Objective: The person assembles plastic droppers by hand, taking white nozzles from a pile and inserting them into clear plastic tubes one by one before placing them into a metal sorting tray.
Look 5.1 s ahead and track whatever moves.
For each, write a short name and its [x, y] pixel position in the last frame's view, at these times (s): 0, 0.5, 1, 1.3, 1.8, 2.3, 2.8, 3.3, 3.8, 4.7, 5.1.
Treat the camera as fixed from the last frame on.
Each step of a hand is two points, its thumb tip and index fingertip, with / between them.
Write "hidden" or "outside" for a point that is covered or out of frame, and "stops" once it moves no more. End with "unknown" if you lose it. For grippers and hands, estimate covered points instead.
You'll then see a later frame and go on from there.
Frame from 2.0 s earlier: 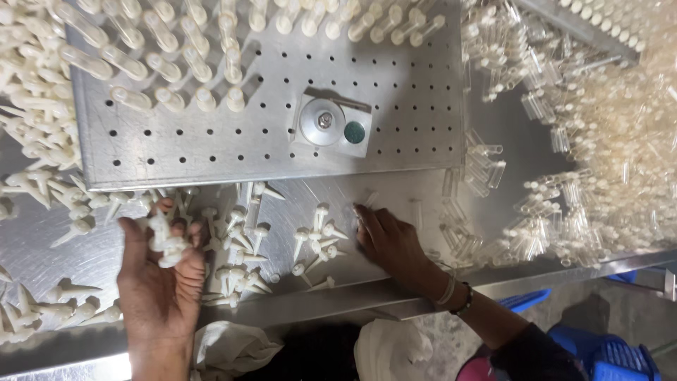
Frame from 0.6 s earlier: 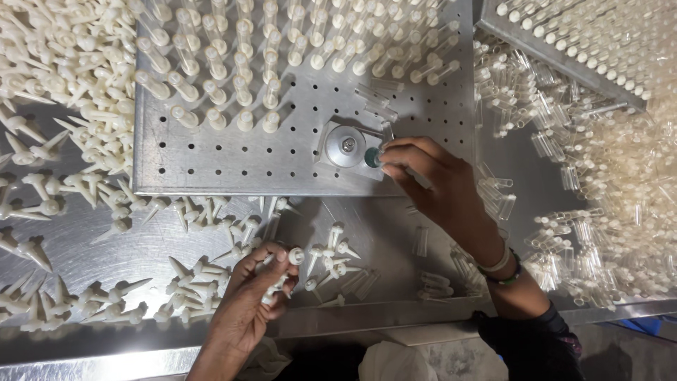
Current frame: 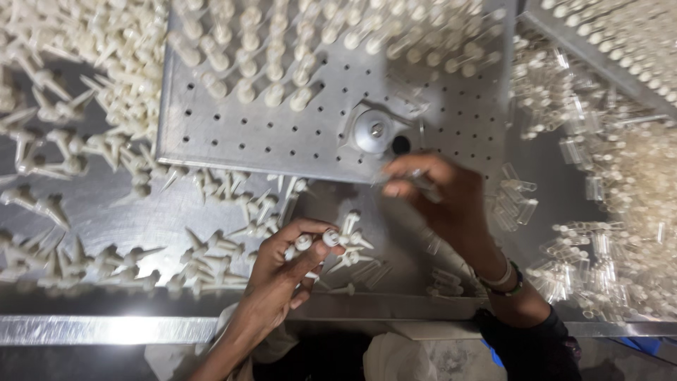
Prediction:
white plastic nozzle: [331, 237] [328, 234] [312, 229] [324, 161] [298, 126] stops
clear plastic tube: [383, 177] [335, 229] [332, 220] [322, 187] [304, 121] stops
white plastic nozzle: hidden hidden hidden hidden hidden hidden [319, 232] [334, 238] [326, 244] [295, 153] [295, 153]
clear plastic tube: hidden hidden hidden hidden hidden hidden [410, 151] [346, 226] [328, 238] [298, 155] [298, 155]
white plastic nozzle: hidden hidden hidden hidden hidden hidden hidden hidden hidden [280, 217] [300, 221]
handful of white nozzles: [300, 250] [294, 250] [284, 254] [280, 244] [283, 256] [293, 260] [314, 255] hidden hidden [287, 253] [293, 253]
left hand: [325, 243]/[330, 235] [321, 243]/[321, 239] [304, 239]/[305, 233] [289, 219]/[298, 207] [288, 224]/[300, 206] [298, 235]/[310, 214] [335, 238]/[338, 243] [329, 248]/[334, 232] [320, 250]/[325, 234] [292, 218]/[296, 207] [290, 217]/[312, 210]
right hand: [389, 187]/[395, 170] [345, 229]/[342, 222] [328, 227]/[322, 217] [345, 161]/[340, 157] [317, 133]/[305, 102] [416, 102]/[421, 83] [409, 161]/[413, 143] [364, 223]/[360, 217] [341, 239]/[339, 235] [407, 79]/[403, 64] [429, 106]/[435, 92]

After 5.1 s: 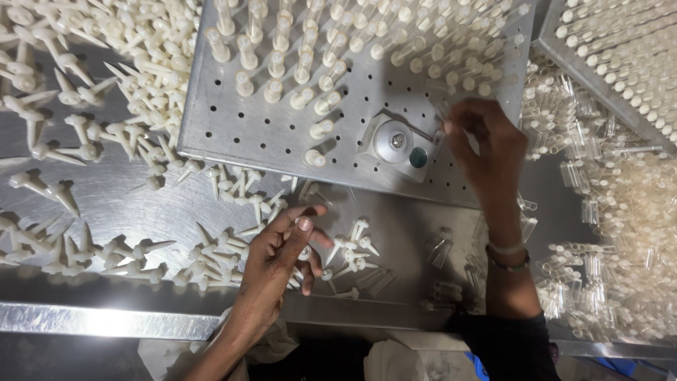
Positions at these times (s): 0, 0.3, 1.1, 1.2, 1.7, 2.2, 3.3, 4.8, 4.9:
white plastic nozzle: [309, 223] [320, 226] [346, 239] [348, 242] [259, 130] hidden [219, 75] stops
clear plastic tube: [444, 112] [434, 161] [355, 238] [353, 236] hidden hidden [215, 65] stops
clear plastic tube: hidden hidden hidden hidden hidden hidden [448, 119] [336, 224] [344, 230]
handful of white nozzles: [303, 254] hidden hidden hidden [268, 228] hidden [281, 226] [301, 248] [300, 248]
left hand: [304, 218]/[323, 214] [333, 237]/[329, 210] [328, 251]/[342, 252] [318, 250]/[337, 239] [291, 222]/[292, 209] [303, 252]/[298, 199] [282, 210]/[285, 194] [314, 249]/[322, 227] [315, 250]/[332, 230]
right hand: [447, 122]/[454, 110] [437, 172]/[440, 163] [367, 245]/[361, 245] [362, 240]/[360, 233] [268, 144]/[263, 134] [225, 64]/[205, 57] [454, 126]/[465, 107] [355, 229]/[348, 231] [356, 223]/[348, 225]

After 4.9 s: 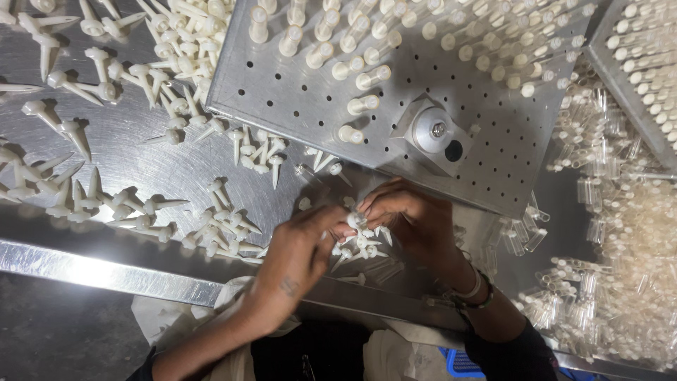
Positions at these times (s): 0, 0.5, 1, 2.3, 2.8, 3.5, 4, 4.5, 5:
white plastic nozzle: [355, 220] [348, 161] [323, 127] stops
clear plastic tube: [363, 216] [350, 177] [335, 133] stops
white plastic nozzle: hidden hidden hidden [369, 223] [362, 222] [343, 150] [330, 100] stops
clear plastic tube: hidden hidden hidden [466, 160] [366, 212] [352, 147] [341, 92] stops
handful of white nozzles: [313, 228] [308, 228] [302, 214] [326, 230] [325, 241] hidden hidden hidden hidden
handful of white nozzles: hidden hidden hidden hidden hidden hidden [162, 161] [201, 174] [200, 184]
left hand: [329, 233]/[350, 215] [321, 201]/[327, 201] [321, 209]/[331, 204] [355, 227]/[356, 227] [330, 244]/[344, 231] [304, 268]/[342, 237] [172, 188]/[176, 136] [214, 165]/[211, 152] [191, 160]/[207, 155]
right hand: [377, 211]/[370, 211] [382, 174]/[365, 171] [397, 142]/[381, 113] [469, 174]/[484, 161] [377, 220]/[376, 210] [350, 94]/[333, 74] [330, 205]/[312, 180] [506, 145]/[516, 138] [497, 131]/[501, 126]

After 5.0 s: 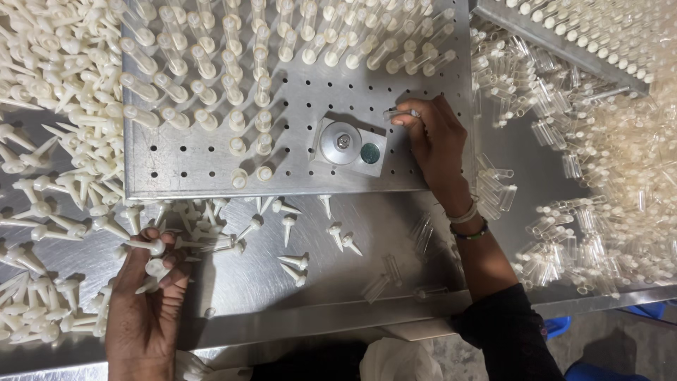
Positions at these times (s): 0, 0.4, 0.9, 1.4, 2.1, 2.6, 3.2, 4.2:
handful of white nozzles: [153, 260] [135, 259] hidden hidden hidden [33, 254] [251, 272] [280, 268]
handful of clear tubes: hidden hidden hidden hidden [508, 110] [488, 108] [382, 115] [377, 128]
left hand: [137, 243]/[152, 233] [121, 239]/[137, 234] [100, 156]/[118, 154] [64, 142]/[86, 140] [69, 179]/[97, 173] [128, 238]/[159, 227] [221, 252]/[249, 246] [301, 257]/[304, 251]
right hand: [400, 113]/[403, 108] [411, 111]/[413, 103] [412, 125]/[413, 115] [503, 87]/[521, 73] [467, 122]/[478, 101] [474, 118]/[486, 92] [403, 111]/[386, 94] [360, 179]/[362, 158]

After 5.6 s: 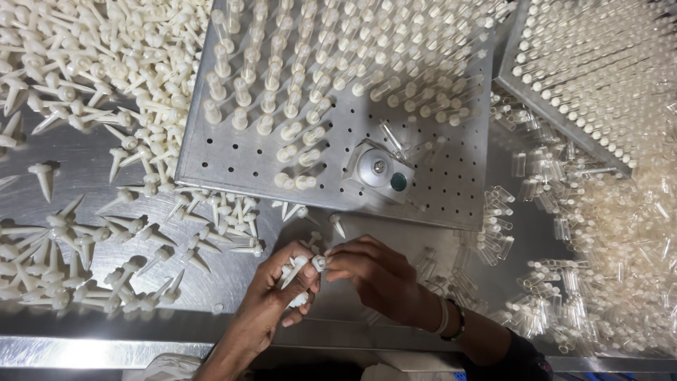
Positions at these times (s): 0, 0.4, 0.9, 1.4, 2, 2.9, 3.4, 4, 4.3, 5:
white plastic nozzle: [318, 262] [322, 261] [312, 255] [242, 136] hidden hidden hidden hidden [273, 156] [277, 143]
clear plastic tube: [328, 257] [331, 258] [320, 245] hidden hidden hidden hidden hidden hidden [282, 138]
white plastic nozzle: hidden hidden hidden hidden hidden hidden hidden hidden [249, 254] [276, 240]
handful of white nozzles: [295, 278] [298, 278] [284, 274] [206, 241] [220, 242] [239, 235] [255, 228] [255, 269] [245, 288] [265, 275]
left hand: [315, 266]/[314, 275] [305, 271]/[315, 263] [307, 267]/[308, 263] [191, 215]/[203, 202] [205, 220]/[219, 213] [229, 208]/[251, 214] [248, 204]/[261, 199] [241, 241]/[264, 244] [233, 237]/[260, 238] [260, 227]/[285, 229]
right hand: [348, 266]/[335, 262] [340, 262]/[333, 253] [329, 256]/[328, 243] [249, 147]/[242, 131] [270, 162]/[259, 143] [293, 166]/[277, 138] [303, 162]/[293, 139] [283, 159]/[276, 153] [274, 148]/[281, 146] [419, 136]/[419, 119]

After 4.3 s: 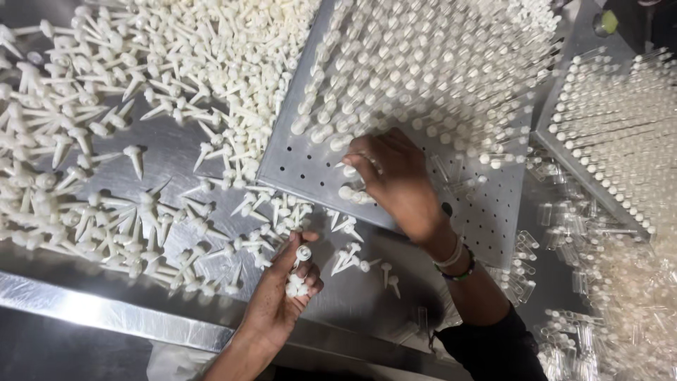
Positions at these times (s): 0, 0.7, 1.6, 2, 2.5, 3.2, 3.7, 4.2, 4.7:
white plastic nozzle: [304, 253] [321, 248] [356, 254] [367, 263] [382, 274] [380, 280] [374, 289] [373, 291] [382, 278]
clear plastic tube: hidden hidden [462, 202] [453, 207] [397, 263] [409, 262] [400, 280] [394, 282] [396, 272]
handful of white nozzles: [296, 284] [307, 278] [343, 283] [343, 280] [338, 291] [329, 293] [320, 322] [327, 336] [334, 309]
left hand: [294, 235]/[314, 241] [309, 233]/[330, 239] [347, 247]/[357, 246] [377, 268]/[374, 273] [377, 281]/[383, 280] [367, 286]/[372, 290] [351, 297]/[356, 283] [344, 303]/[360, 288] [370, 290]/[374, 277]
right hand: [350, 160]/[356, 159] [467, 170]/[468, 156] [467, 214]/[468, 206] [451, 222]/[456, 204] [408, 265]/[406, 255] [415, 289]/[415, 280] [412, 303]/[409, 297] [402, 291]/[406, 289] [408, 291]/[405, 281]

